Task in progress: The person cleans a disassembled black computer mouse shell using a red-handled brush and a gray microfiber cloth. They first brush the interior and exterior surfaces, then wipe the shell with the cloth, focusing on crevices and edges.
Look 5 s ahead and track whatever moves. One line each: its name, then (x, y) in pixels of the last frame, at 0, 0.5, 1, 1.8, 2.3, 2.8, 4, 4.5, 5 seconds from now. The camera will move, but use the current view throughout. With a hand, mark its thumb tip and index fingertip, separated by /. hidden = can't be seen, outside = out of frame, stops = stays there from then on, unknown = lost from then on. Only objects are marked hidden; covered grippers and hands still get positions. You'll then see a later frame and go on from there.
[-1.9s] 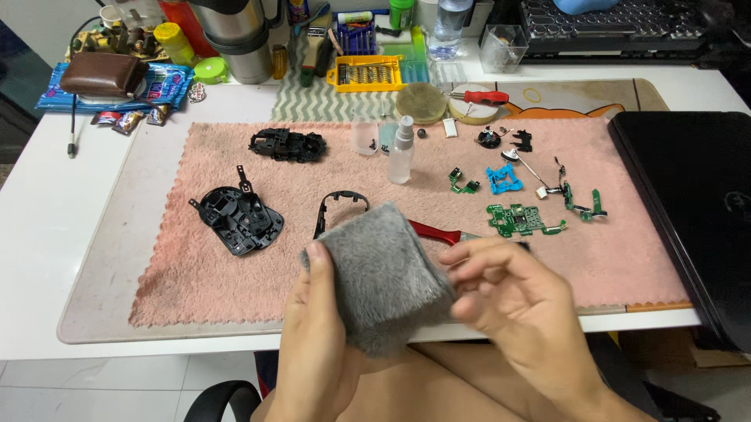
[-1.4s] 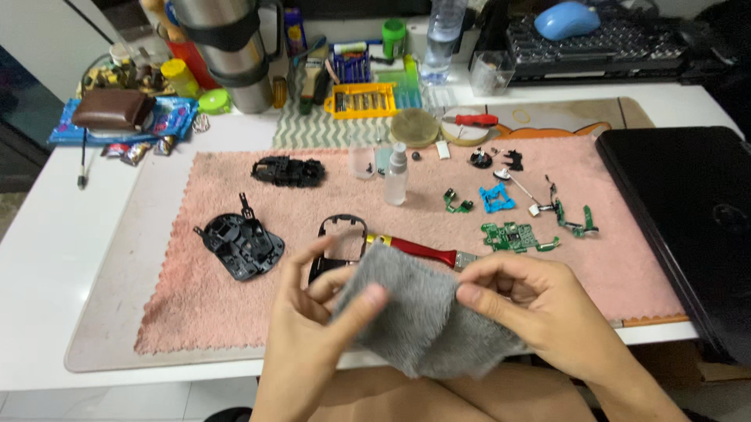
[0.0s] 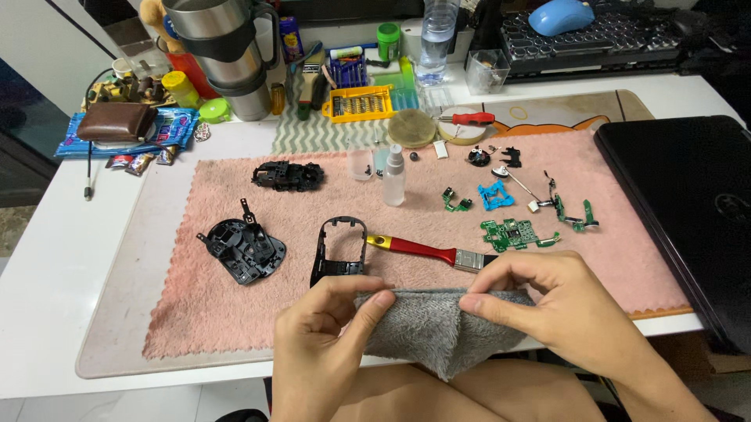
gray microfiber cloth: (437, 328) (437, 323) (437, 332) (439, 323) (451, 326) (441, 332) (447, 340) (423, 326) (416, 323)
left hand: (387, 298)/(385, 289) (382, 297)/(373, 276) (422, 334)/(399, 278) (399, 327)/(391, 334) (433, 327)/(423, 323) (439, 325)/(433, 331) (445, 330)/(441, 282) (387, 299)/(392, 299) (372, 297)/(383, 305)
right hand: (464, 305)/(469, 306) (467, 306)/(463, 296) (449, 315)/(455, 313) (466, 302)/(448, 270) (455, 303)/(459, 265) (452, 320)/(443, 291) (450, 291)/(447, 266) (445, 330)/(445, 282) (444, 300)/(441, 276)

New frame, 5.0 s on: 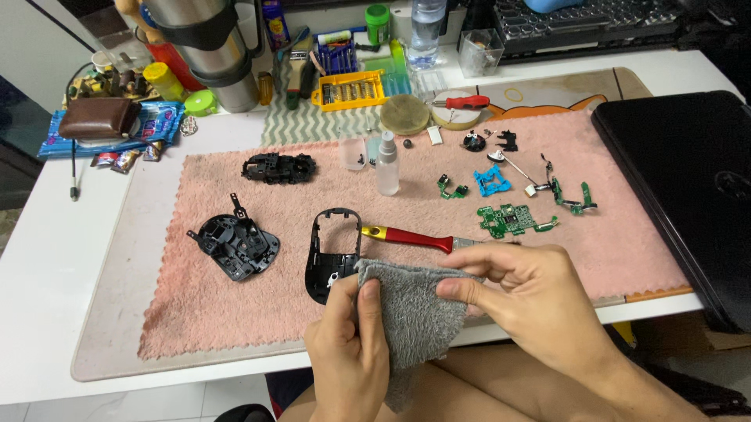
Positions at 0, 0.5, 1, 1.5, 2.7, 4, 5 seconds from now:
gray microfiber cloth: (413, 314) (423, 317) (414, 316) (406, 322) (423, 324) (444, 292) (423, 301)
left hand: (368, 290)/(379, 296) (399, 294)/(397, 293) (376, 285)/(378, 281) (364, 287)/(360, 313) (403, 295)/(385, 298) (428, 314)/(432, 303) (398, 292)/(402, 278)
right hand: (441, 289)/(438, 265) (441, 285)/(451, 289) (434, 304)/(432, 286) (431, 301)/(437, 300) (429, 291)/(426, 286) (487, 214)/(461, 238) (443, 281)/(423, 278)

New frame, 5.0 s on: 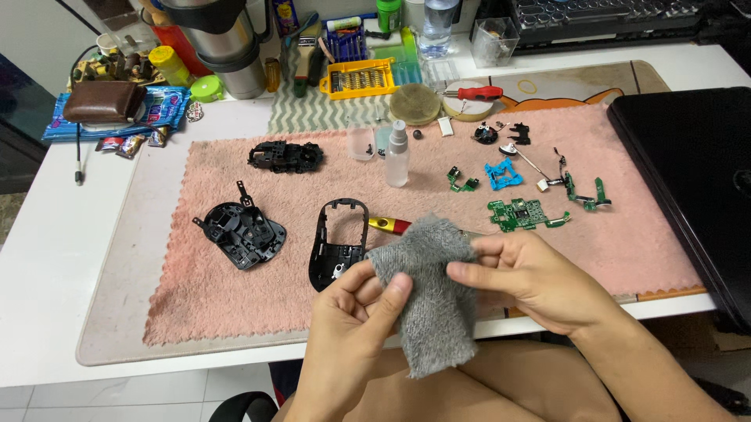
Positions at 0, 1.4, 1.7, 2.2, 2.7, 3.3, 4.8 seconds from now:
gray microfiber cloth: (431, 293) (466, 262) (466, 265) (470, 268) (455, 262) (441, 280) (442, 298)
left hand: (406, 283)/(410, 270) (451, 354)/(419, 257) (454, 365)/(416, 263) (449, 340)/(421, 272) (439, 324)/(422, 252) (433, 309)/(422, 249) (414, 286)/(415, 254)
right hand: (451, 274)/(431, 270) (485, 215)/(472, 217) (485, 217)/(470, 215) (487, 219)/(476, 220) (484, 271)/(473, 208) (495, 313)/(461, 228) (449, 255)/(447, 249)

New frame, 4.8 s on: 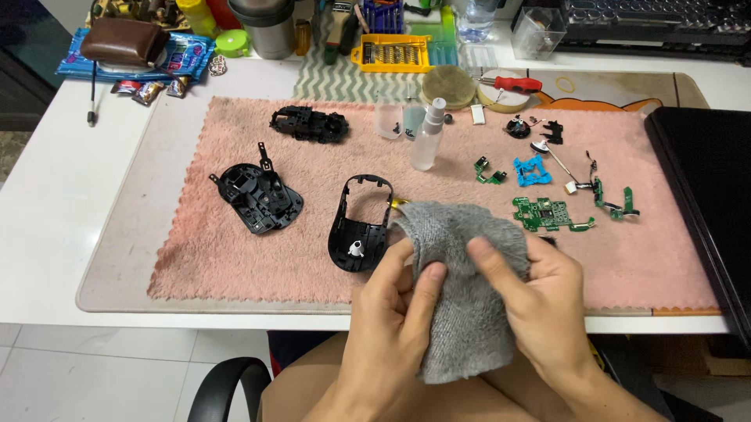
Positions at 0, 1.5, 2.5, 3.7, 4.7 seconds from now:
gray microfiber cloth: (465, 287) (463, 275) (470, 293) (444, 272) (473, 310)
left hand: (441, 271)/(444, 239) (426, 257)/(425, 240) (429, 264)/(435, 251) (374, 230)/(359, 197) (458, 321)/(465, 260)
right hand: (476, 244)/(473, 239) (478, 266)/(482, 245) (490, 305)/(529, 288) (476, 280)/(473, 282) (457, 304)/(483, 277)

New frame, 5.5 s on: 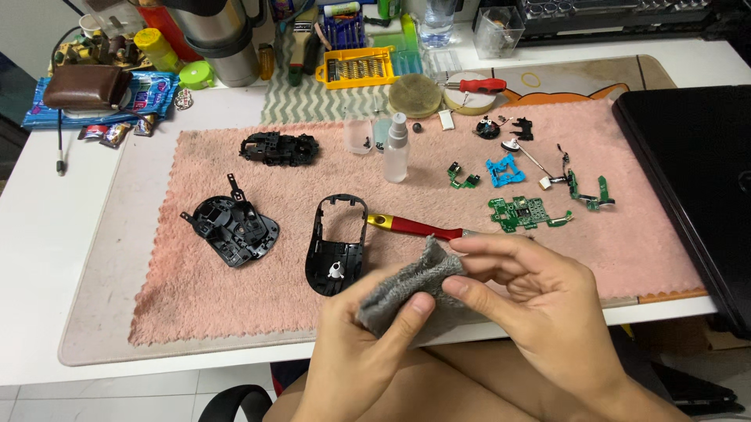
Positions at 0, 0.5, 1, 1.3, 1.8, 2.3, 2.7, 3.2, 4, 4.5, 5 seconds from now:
gray microfiber cloth: (411, 287) (414, 300) (424, 308) (420, 299) (416, 313) (402, 304) (398, 297) (432, 336) (482, 245) (477, 233) (406, 295)
black mouse top shell: (337, 245) (337, 245) (337, 245) (337, 245) (337, 245) (337, 245) (337, 245) (337, 245) (337, 245) (337, 229) (390, 285)
left hand: (430, 299)/(436, 272) (413, 287)/(419, 278) (415, 293)/(419, 282) (383, 280)/(386, 279) (371, 296)/(376, 297) (359, 270)/(356, 262) (352, 270)/(345, 258) (429, 315)/(428, 284) (384, 293)/(342, 220) (358, 251)/(326, 186) (392, 261)/(409, 249)
right hand: (450, 290)/(452, 246) (434, 323)/(453, 241) (439, 303)/(457, 250) (441, 303)/(460, 250) (449, 320)/(462, 231) (448, 278)/(435, 250) (421, 314)/(407, 258) (428, 353)/(434, 220) (489, 228)/(472, 208) (490, 209)/(466, 183) (415, 311)/(387, 259)

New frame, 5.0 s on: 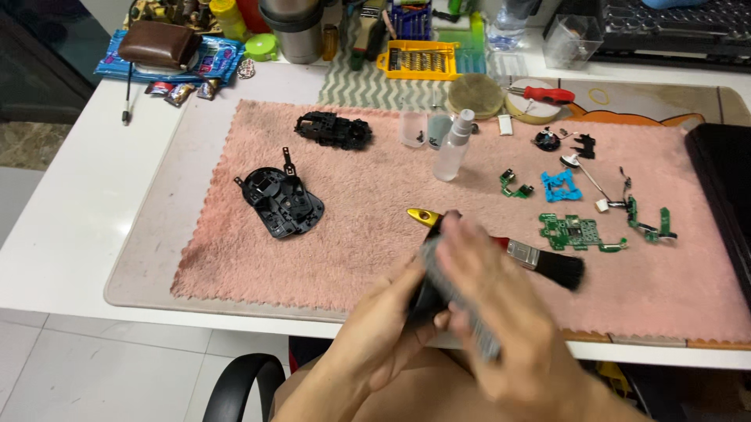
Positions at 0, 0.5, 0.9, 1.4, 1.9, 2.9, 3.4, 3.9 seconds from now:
gray microfiber cloth: (455, 293) (443, 308) (431, 295) (433, 288) (455, 240) (436, 245) (431, 247) (415, 302)
black mouse top shell: (429, 281) (427, 261) (416, 263) (418, 237) (433, 258) (417, 275) (406, 272) (392, 247)
left hand: (435, 258)/(453, 248) (421, 273)/(445, 276) (424, 256)/(439, 233) (415, 230)/(428, 201) (426, 244)/(425, 204) (385, 252)/(392, 200) (371, 249)/(392, 202) (356, 222)/(424, 200)
right hand: (460, 311)/(442, 253) (424, 368)/(389, 306) (429, 324)/(410, 248) (433, 322)/(433, 237) (465, 261)/(449, 182) (440, 265)/(415, 199) (434, 268)/(409, 203) (416, 352)/(399, 277)

